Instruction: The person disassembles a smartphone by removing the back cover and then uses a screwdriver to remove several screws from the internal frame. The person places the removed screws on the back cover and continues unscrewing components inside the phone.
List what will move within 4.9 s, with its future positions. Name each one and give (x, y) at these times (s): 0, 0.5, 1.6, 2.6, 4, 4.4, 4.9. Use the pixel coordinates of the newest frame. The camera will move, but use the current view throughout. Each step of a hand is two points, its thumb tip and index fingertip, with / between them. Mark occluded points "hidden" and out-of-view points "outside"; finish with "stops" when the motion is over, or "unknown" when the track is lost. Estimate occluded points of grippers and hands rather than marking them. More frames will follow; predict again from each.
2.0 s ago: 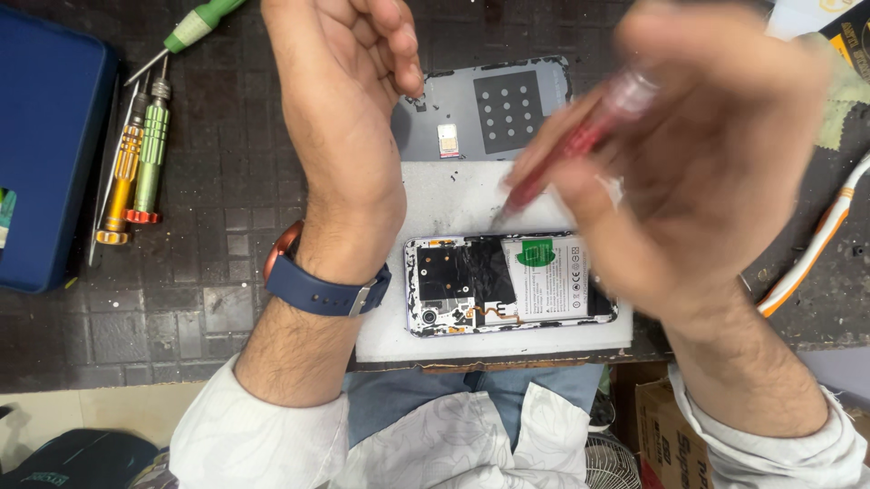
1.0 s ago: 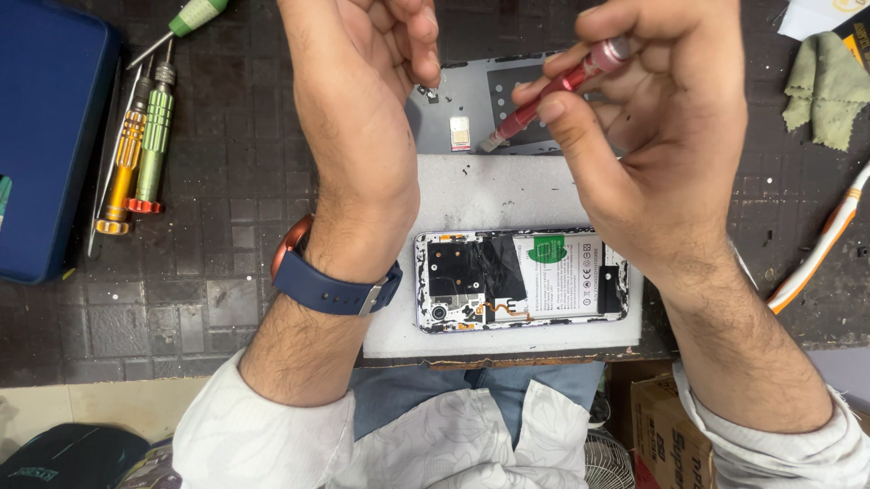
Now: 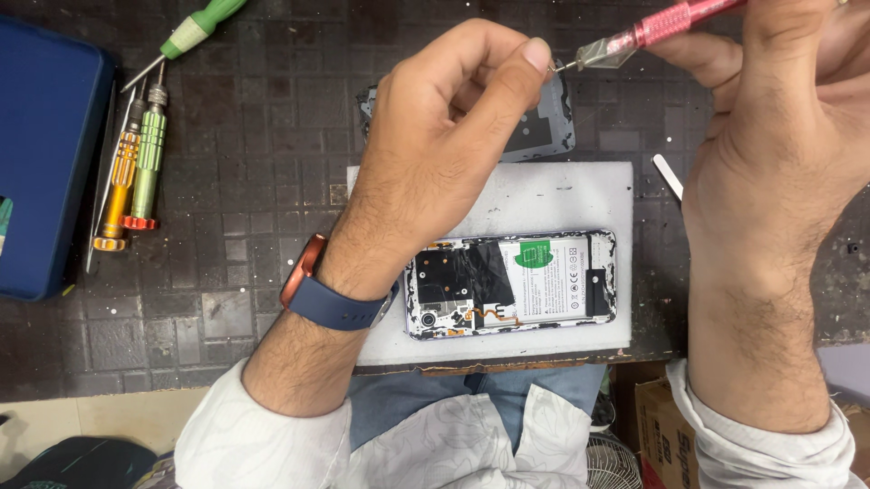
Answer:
red precision screwdriver: (672, 20) (672, 19) (665, 26) hidden (533, 198) stops
left hand: (540, 61)/(540, 83) (542, 64)/(541, 81) (534, 58)/(541, 88) (511, 44)/(517, 70) (448, 4)/(479, 43) (453, 13)/(484, 49) (461, 20)/(492, 53)
right hand: (730, 25)/outside (727, 29)/outside (709, 43)/outside (701, 53)/(764, 4) (500, 235)/(534, 133) (506, 231)/(542, 135) (500, 235)/(541, 142)

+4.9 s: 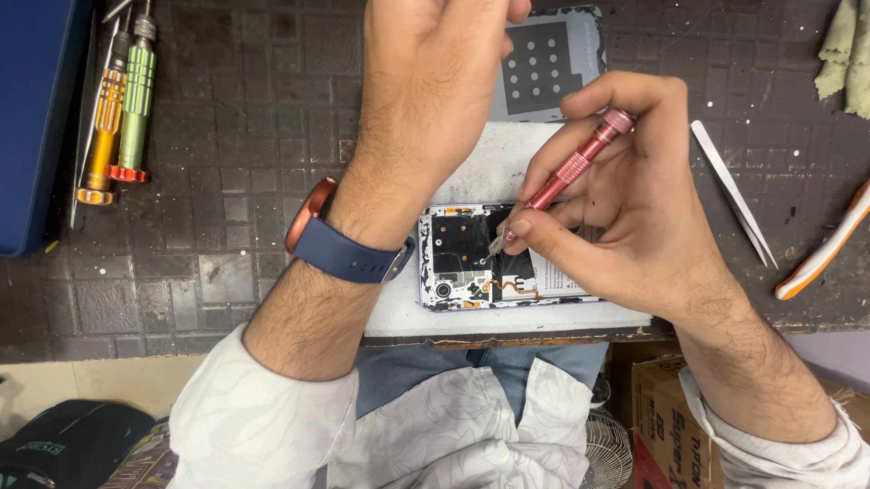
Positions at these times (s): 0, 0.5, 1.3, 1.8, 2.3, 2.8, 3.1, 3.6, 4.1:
red precision screwdriver: (567, 173) hidden hidden (506, 269) (541, 272) (536, 275) (534, 276) (492, 304) (482, 290)
left hand: outside/(528, 1) outside/(529, 12) outside/(515, 37) outside/(507, 37) outside/(509, 24) outside/(509, 23) outside/(511, 29) outside/(513, 23) outside/(515, 10)
right hand: (523, 210)/(578, 106) (525, 288)/(529, 267) (509, 314)/(456, 317) (532, 313)/(536, 293) (477, 323)/(524, 255) (484, 301)/(453, 302) (473, 306)/(456, 313) (451, 336)/(439, 351) (458, 331)/(437, 328)

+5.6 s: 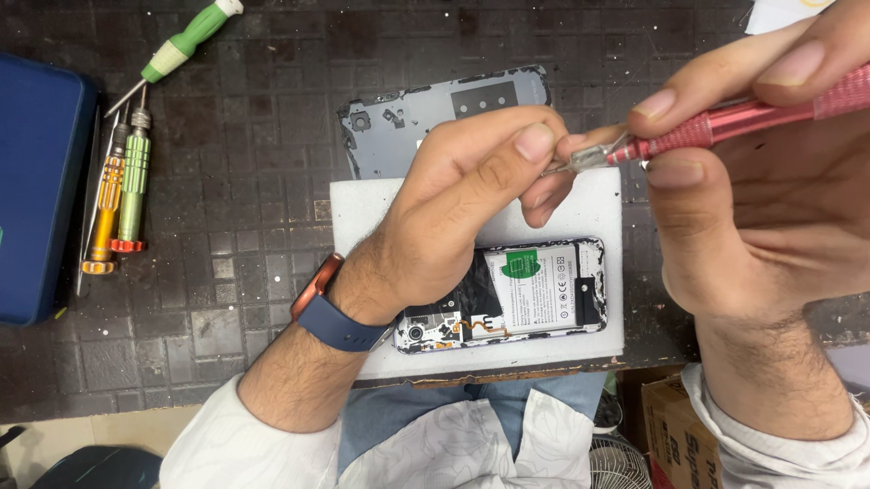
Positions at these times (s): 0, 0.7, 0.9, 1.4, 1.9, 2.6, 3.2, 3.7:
red precision screwdriver: (707, 129) (698, 137) (697, 139) (692, 163) (478, 319) (461, 305) (430, 323) hidden
left hand: (524, 132)/(558, 210) (536, 132)/(559, 209) (549, 126)/(561, 208) (456, 107)/(532, 180) (331, 36)/(450, 93) (365, 43)/(445, 78) (371, 60)/(439, 91) (338, 41)/(410, 79)
right hand: (669, 146)/(755, 79) (672, 149)/(754, 86) (675, 150)/(757, 90) (676, 194)/(722, 117) (500, 344)/(449, 322) (462, 323)/(425, 308) (405, 371)/(398, 345) (442, 380)/(380, 370)

